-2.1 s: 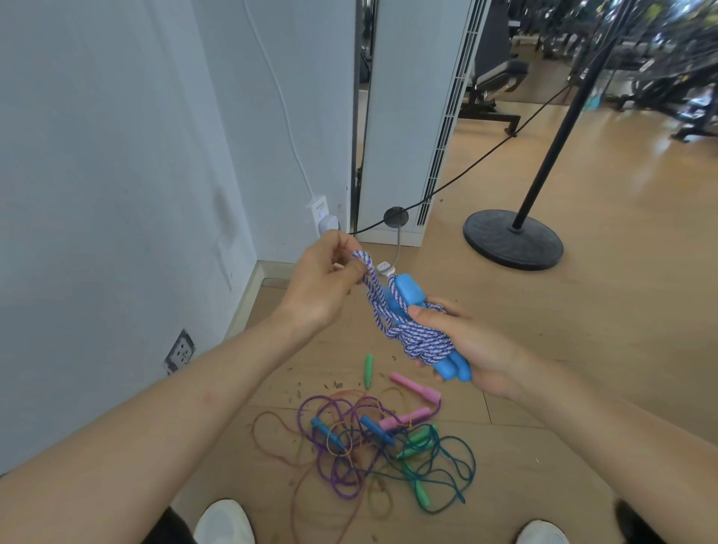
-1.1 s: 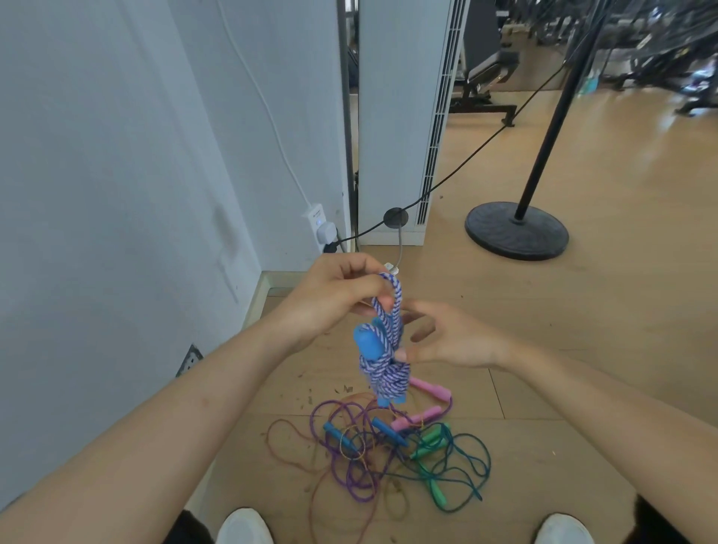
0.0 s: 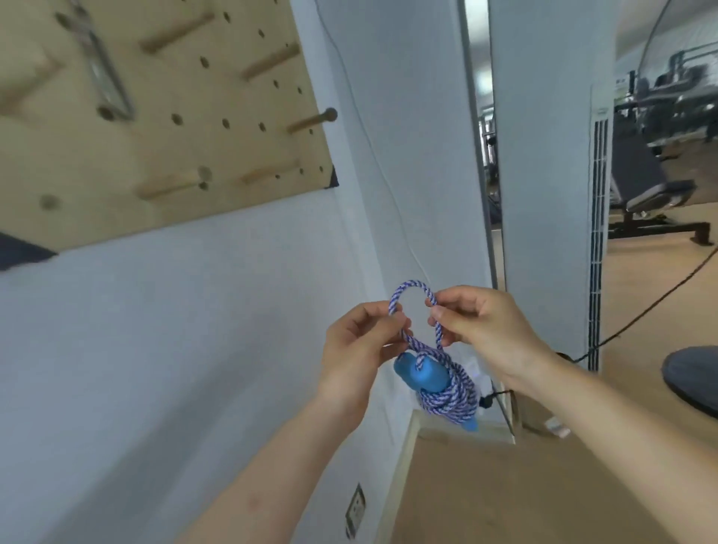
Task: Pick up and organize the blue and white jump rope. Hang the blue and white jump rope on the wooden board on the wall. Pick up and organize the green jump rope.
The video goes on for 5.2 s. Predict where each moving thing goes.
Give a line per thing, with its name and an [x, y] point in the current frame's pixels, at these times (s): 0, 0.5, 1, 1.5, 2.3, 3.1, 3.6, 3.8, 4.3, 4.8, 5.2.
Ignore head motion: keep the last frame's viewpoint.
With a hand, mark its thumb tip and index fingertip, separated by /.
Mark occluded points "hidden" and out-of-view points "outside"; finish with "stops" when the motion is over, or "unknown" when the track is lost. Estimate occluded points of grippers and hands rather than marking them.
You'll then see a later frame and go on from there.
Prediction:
blue and white jump rope: [438, 379] [358, 272] [334, 239] [306, 271] [311, 292] hidden hidden hidden hidden hidden hidden
left hand: [401, 321]/[403, 317] [299, 195]/[301, 193] [265, 168]/[266, 173] [291, 229]/[276, 218] outside outside outside outside outside outside outside
right hand: [433, 312]/[427, 308] [337, 191]/[332, 189] [307, 171]/[306, 165] [320, 227]/[319, 220] outside outside outside outside outside outside outside

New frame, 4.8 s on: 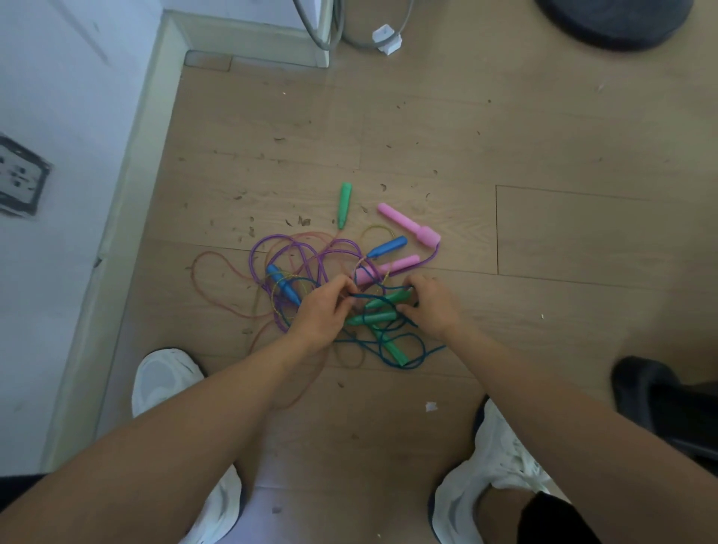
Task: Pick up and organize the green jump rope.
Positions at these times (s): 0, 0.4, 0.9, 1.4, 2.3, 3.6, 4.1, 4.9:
green-handled jump rope with teal cord: [386, 316] [375, 314] [378, 312] [282, 244] [325, 120] [362, 7] [350, 0] [380, 237]
left hand: [352, 302]/[354, 298] [333, 274]/[332, 268] [347, 200]/[346, 197] outside outside [255, 2]/outside outside [283, 127]/[306, 157]
right hand: [400, 308]/[407, 291] [395, 305]/[393, 304] [375, 287]/[378, 236] [359, 25]/[350, 33] [362, 127]/[351, 157] [392, 6]/[362, 59] [406, 135]/[417, 145] [326, 120]/[294, 140]

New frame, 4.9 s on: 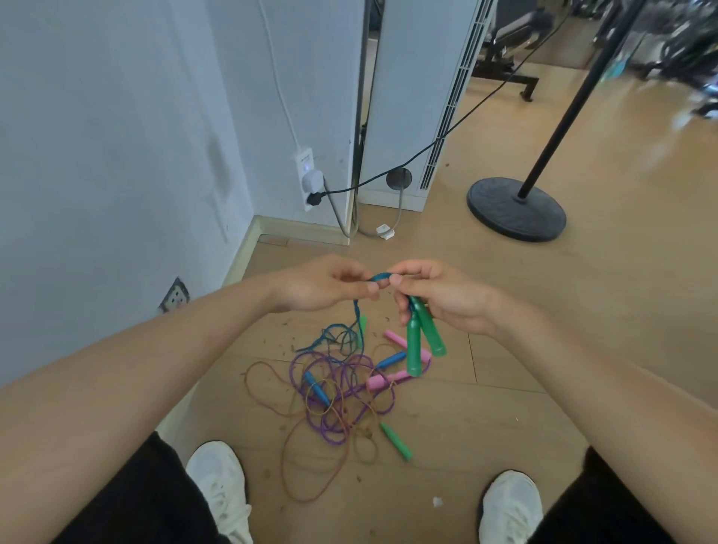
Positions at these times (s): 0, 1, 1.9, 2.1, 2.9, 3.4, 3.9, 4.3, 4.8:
green-handled jump rope with teal cord: [411, 316] [416, 256] [442, 253] [444, 259] [395, 305] [432, 249] [445, 240] [398, 296] [388, 319]
left hand: [378, 284]/[379, 294] [325, 218]/[333, 226] [374, 266]/[368, 273] [369, 279]/[368, 275] [377, 259]/[374, 258] [368, 241]/[372, 243] [382, 286]/[392, 276] [389, 283]/[393, 282] [379, 276]/[377, 268]
right hand: [389, 282]/[376, 288] [405, 272]/[389, 269] [432, 280]/[433, 261] [438, 286]/[432, 261] [396, 328]/[415, 326] [422, 264]/[412, 258] [438, 249]/[448, 238] [406, 305]/[400, 296] [396, 328]/[365, 299]

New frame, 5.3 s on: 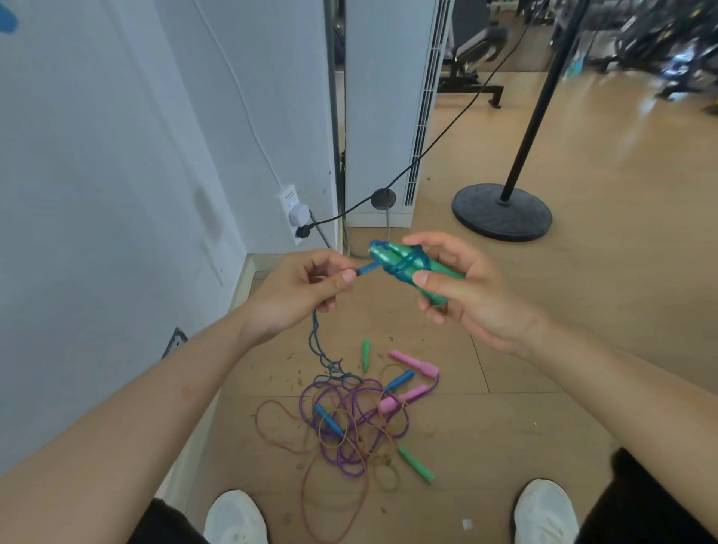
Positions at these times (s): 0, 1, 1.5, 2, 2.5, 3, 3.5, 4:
green-handled jump rope with teal cord: [408, 265] [408, 310] [395, 339] [424, 247] [404, 305] [386, 335] [389, 317] [367, 257]
left hand: [351, 275]/[357, 273] [371, 285]/[370, 293] [365, 280]/[359, 281] [349, 282]/[352, 280] [378, 309]/[380, 313] [374, 283]/[373, 271] [394, 347]/[413, 289] [369, 273]/[364, 250]
right hand: [415, 280]/[403, 247] [415, 319]/[403, 298] [409, 346]/[372, 317] [427, 258]/[420, 232] [411, 316]/[403, 293] [381, 312]/[386, 314] [384, 302]/[391, 302] [388, 289]/[369, 306]

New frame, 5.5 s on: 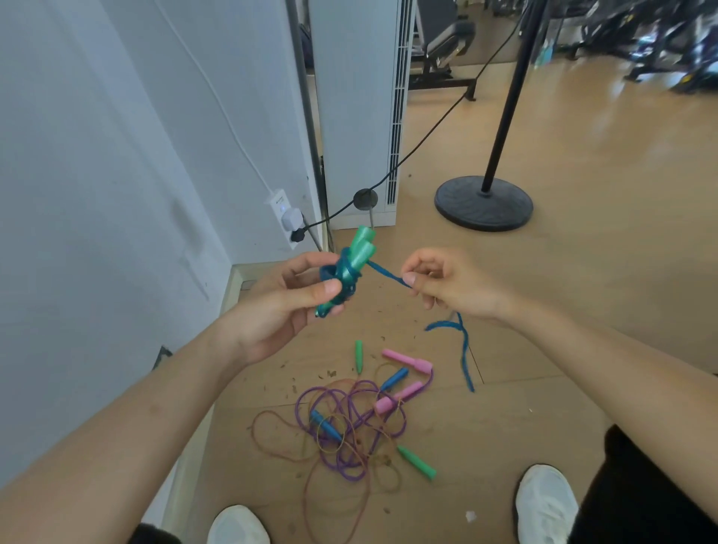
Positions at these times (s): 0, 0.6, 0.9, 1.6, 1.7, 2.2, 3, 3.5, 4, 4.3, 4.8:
green-handled jump rope with teal cord: [346, 273] [300, 250] [309, 279] [350, 308] [346, 299] [306, 263] [261, 278] [258, 291] [308, 289] [315, 284] [305, 275]
left hand: [344, 289]/[344, 265] [318, 262]/[298, 240] [329, 299]/[315, 259] [365, 324]/[369, 298] [359, 308]/[362, 286] [313, 253]/[318, 239] [265, 261]/[258, 259] [264, 277]/[255, 274] [317, 276]/[322, 276] [322, 268]/[329, 271] [315, 279]/[306, 260]
right hand: [407, 277]/[406, 282] [388, 317]/[377, 315] [374, 321]/[365, 324] [403, 281]/[403, 282] [405, 292]/[402, 287] [388, 322]/[375, 324] [400, 266]/[399, 268] [424, 250]/[420, 255] [384, 282]/[376, 283] [346, 325]/[336, 307] [355, 328]/[345, 331]

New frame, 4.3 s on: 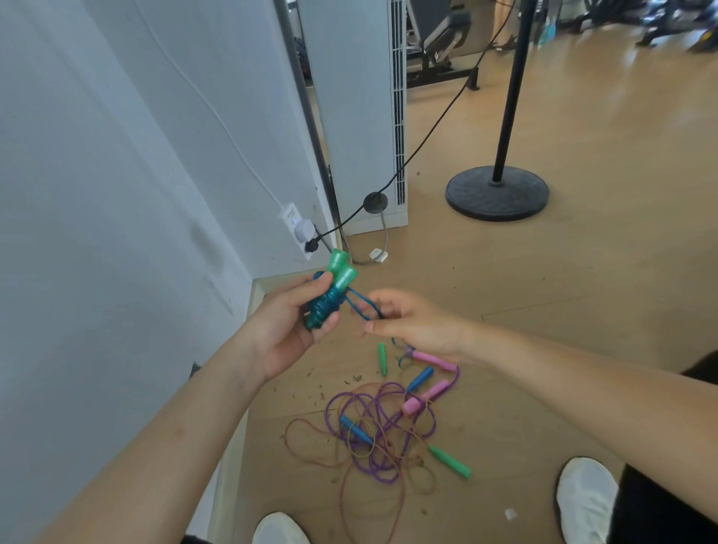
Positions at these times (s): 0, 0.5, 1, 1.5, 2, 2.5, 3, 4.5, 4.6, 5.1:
green-handled jump rope with teal cord: [329, 294] [319, 285] [367, 340] [361, 319] [311, 283] [364, 328] [372, 336] [371, 313] [373, 314] [385, 295]
left hand: [334, 278]/[341, 279] [328, 288]/[319, 271] [377, 359]/[383, 329] [377, 322]/[377, 290] [307, 263]/[319, 266] [382, 342]/[381, 312] [384, 318]/[391, 314] [345, 290]/[354, 286] [348, 293]/[356, 283] [349, 285]/[357, 287]
right hand: [362, 330]/[351, 314] [372, 333]/[362, 336] [397, 305]/[390, 305] [424, 261]/[418, 259] [404, 318]/[388, 316] [401, 301]/[393, 301] [405, 256]/[394, 244] [372, 346]/[364, 274] [363, 330]/[353, 298] [370, 310]/[369, 279]

